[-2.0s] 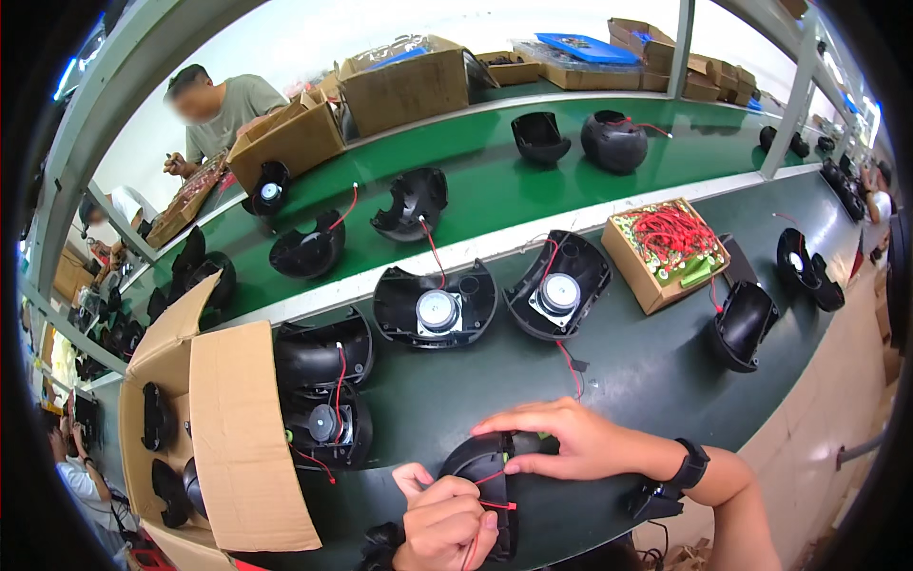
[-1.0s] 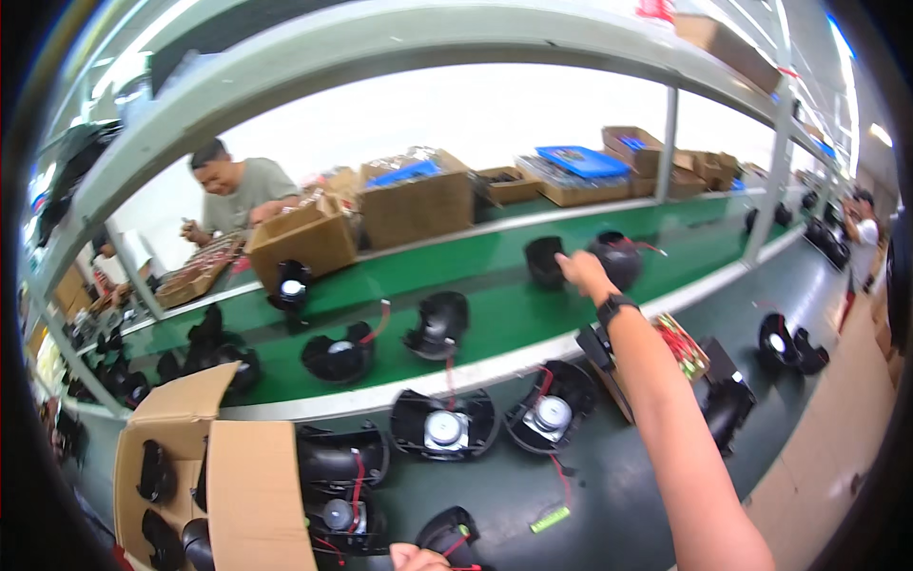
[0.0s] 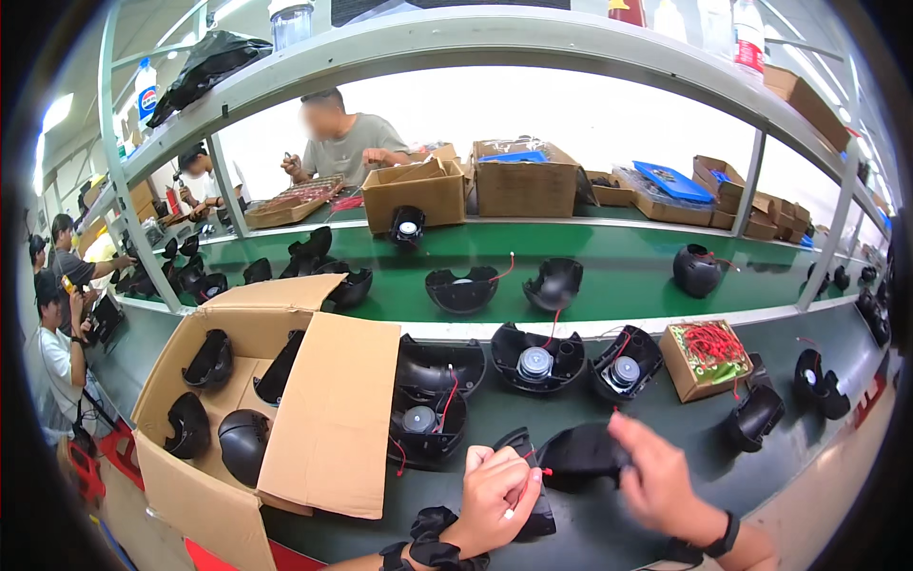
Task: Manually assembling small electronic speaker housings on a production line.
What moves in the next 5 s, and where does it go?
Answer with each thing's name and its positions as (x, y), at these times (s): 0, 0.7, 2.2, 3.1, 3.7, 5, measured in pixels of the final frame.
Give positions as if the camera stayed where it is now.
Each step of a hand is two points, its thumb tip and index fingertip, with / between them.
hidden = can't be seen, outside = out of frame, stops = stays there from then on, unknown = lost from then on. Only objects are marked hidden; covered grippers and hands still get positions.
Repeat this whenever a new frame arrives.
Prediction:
black housing half with speaker and wires: (525, 485) (509, 504) (530, 491) (533, 492) (540, 481) (667, 245)
black housing cover shell: (582, 455) (598, 524) (577, 508) (582, 506) (585, 497) (685, 253)
left hand: (542, 472)/(516, 498) (536, 454)/(527, 467) (547, 501)/(532, 528) (547, 507)/(530, 525) (547, 483)/(531, 513) (513, 483)/(515, 475)
right hand: (631, 468)/(623, 425) (653, 546)/(625, 553) (589, 494)/(567, 446) (593, 493)/(575, 443) (596, 485)/(581, 435) (666, 263)/(700, 237)

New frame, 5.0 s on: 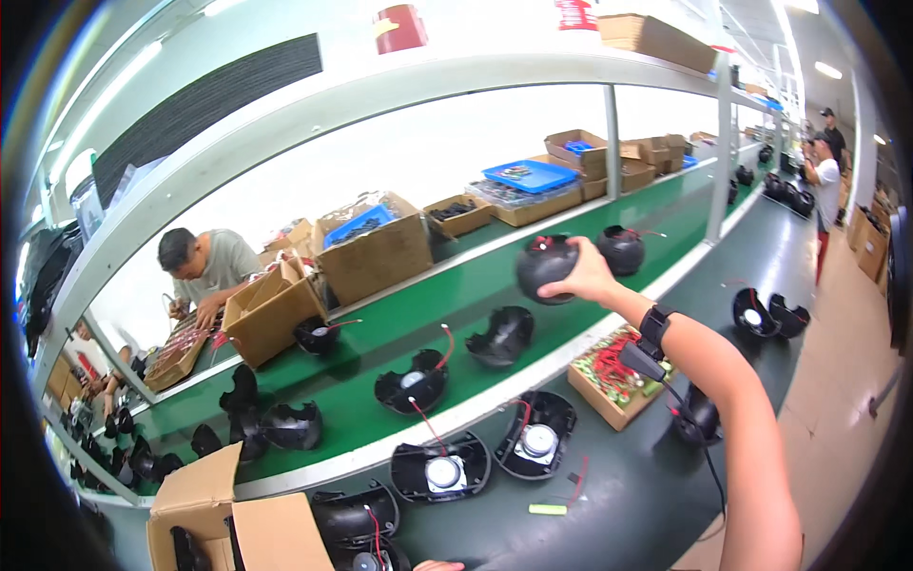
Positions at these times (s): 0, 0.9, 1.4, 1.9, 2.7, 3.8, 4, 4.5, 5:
black housing half with speaker and wires: (538, 271) (589, 303) stops
black housing cover shell: (561, 270) (600, 273) stops
black housing half with speaker and wires: (411, 385) (411, 385) (447, 376) (473, 535) (483, 560) (473, 565) stops
green battery with red lead: (548, 508) (548, 508) (548, 508) (548, 508) (548, 508) (548, 508) (541, 506) (499, 540) (500, 545)
left hand: outside outside/(478, 569) (475, 569)/(472, 568) outside outside outside outside outside outside
right hand: (543, 293)/(573, 241) (507, 313)/(492, 294) (473, 365)/(471, 356) (498, 538)/(496, 535) outside (580, 509)/(576, 495) (567, 512)/(552, 499) (523, 545)/(514, 535) (515, 546)/(499, 540)

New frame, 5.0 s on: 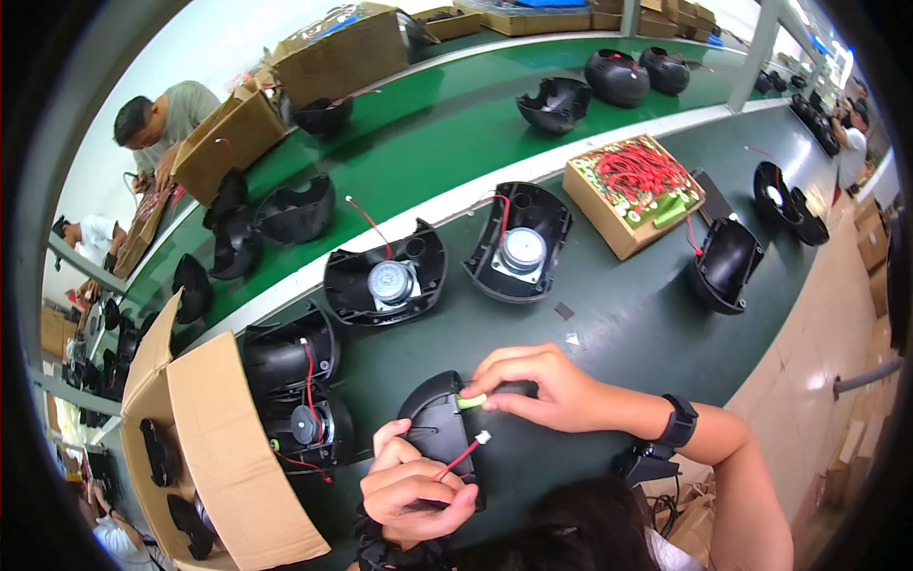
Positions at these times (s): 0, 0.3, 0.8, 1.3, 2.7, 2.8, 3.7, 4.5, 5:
green battery with red lead: (471, 401) (477, 400) (479, 410) (475, 416) (477, 428) (479, 425) (478, 414) (482, 416) hidden
left hand: (467, 480)/(452, 500) (487, 476)/(464, 498) (470, 476)/(438, 501) (445, 478)/(414, 500) (436, 487)/(416, 506) (443, 485)/(421, 505) (449, 471)/(431, 500) (447, 476)/(427, 503) (472, 491)/(459, 513)
right hand: (489, 405)/(469, 394) (495, 402)/(475, 391) (502, 425)/(435, 368) (497, 441)/(443, 392) (491, 440)/(437, 408) (486, 437)/(443, 401) (527, 432)/(525, 426) (529, 456)/(524, 447) (489, 486)/(483, 478)

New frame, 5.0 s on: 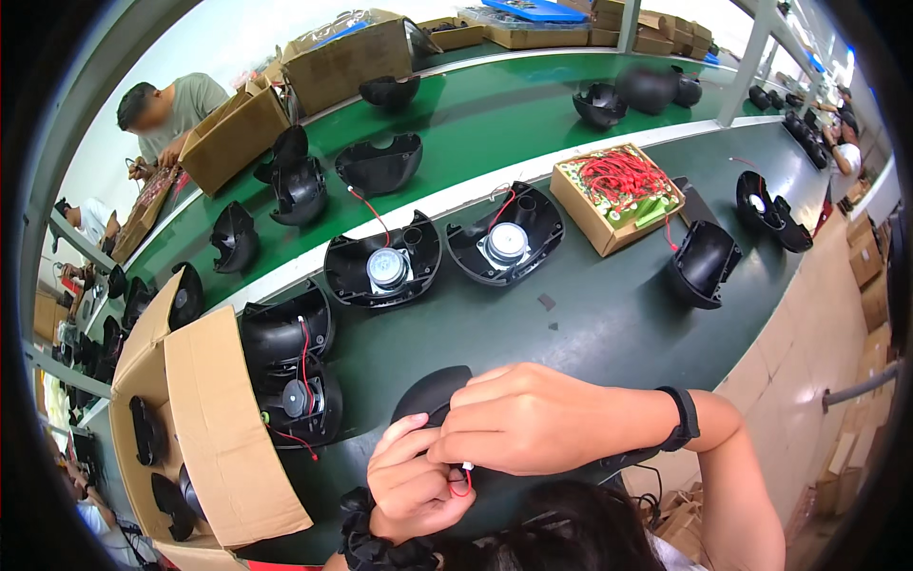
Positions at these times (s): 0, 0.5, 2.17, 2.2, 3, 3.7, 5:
black housing half with speaker and wires: (431, 407) (436, 426) (402, 376) (402, 378) (416, 403) (418, 407) (485, 298)
black housing cover shell: (599, 104) (599, 104) (607, 110) (610, 111) (469, 417) (473, 407) (572, 307)
left hand: (455, 468)/(442, 488) (436, 450)/(420, 477) (395, 440)/(392, 472) (396, 441)/(391, 474) (418, 427)/(408, 457) (426, 436)/(417, 465) (417, 540)/(400, 486)
right hand: (471, 457)/(465, 448) (471, 408)/(435, 367) (612, 128)/(635, 94) (608, 128)/(629, 93) (496, 465)/(444, 353) (492, 474)/(444, 343) (566, 396)/(567, 220)

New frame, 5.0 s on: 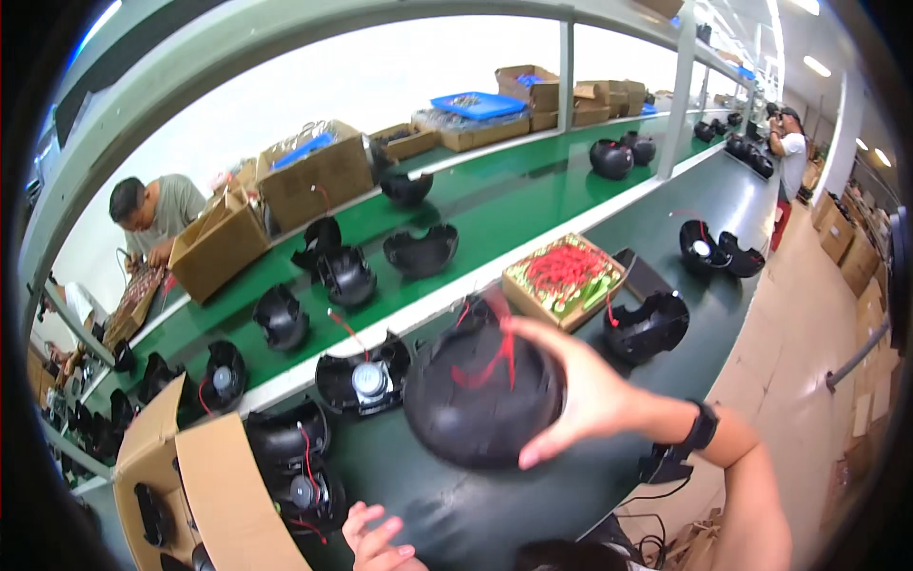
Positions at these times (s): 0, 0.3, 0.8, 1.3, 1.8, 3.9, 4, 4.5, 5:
black housing half with speaker and wires: (451, 395) (489, 183) (549, 190) stops
black housing cover shell: (519, 393) (522, 179) (570, 186) stops
black housing cover shell: (421, 251) (421, 251) (421, 251) (421, 251) (324, 266) hidden hidden hidden hidden
black housing cover shell: (347, 276) (347, 276) (347, 276) (351, 272) (220, 313) hidden hidden hidden hidden
black housing half with speaker and wires: (407, 188) (407, 188) (407, 188) (407, 188) (407, 188) (407, 188) (407, 188) (424, 167) (409, 190)
black housing half with speaker and wires: (318, 244) (318, 244) (318, 244) (318, 244) (318, 244) (318, 244) (318, 244) (318, 244) (356, 211)
left hand: outside/(400, 543) (421, 525)/(417, 497) (420, 509)/(420, 495) (437, 503)/(432, 495) (452, 484)/(445, 480) (412, 472)/(411, 473) (408, 479)/(409, 480) (415, 494)/(412, 490) (414, 495)/(414, 489)
right hand: (524, 460)/(508, 324) (498, 198)/(539, 156) (524, 237)/(544, 191) (363, 258)/(383, 246) (316, 240)/(308, 222) (487, 164)/(482, 155) (464, 168)/(462, 161) (445, 184)/(434, 186) (373, 200)/(403, 210)

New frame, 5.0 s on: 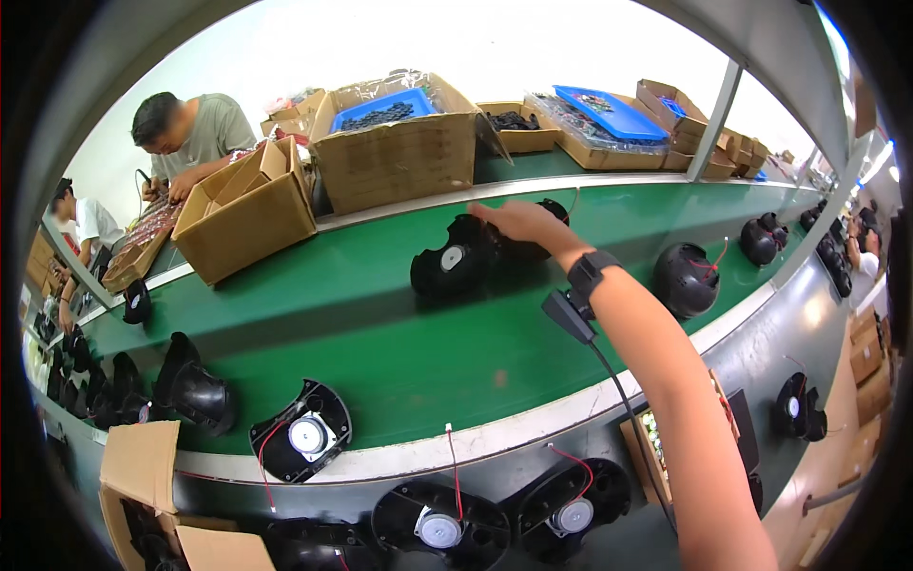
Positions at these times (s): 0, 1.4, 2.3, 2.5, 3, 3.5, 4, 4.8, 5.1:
black housing half with speaker and wires: (534, 228) (626, 480) (589, 523) (600, 512) (606, 532) stops
black housing half with speaker and wires: (455, 260) outside outside outside outside outside outside outside (457, 562)
black housing half with speaker and wires: (302, 433) (302, 433) (302, 433) (302, 433) (363, 409) outside outside outside outside
left hand: outside outside outside/(435, 562) outside/(441, 566) outside/(422, 553) outside outside outside outside
right hand: (467, 211)/(500, 227) (589, 540)/(620, 492) outside (628, 565)/(617, 563) (369, 378)/(353, 370) (422, 557)/(380, 532) outside outside outside

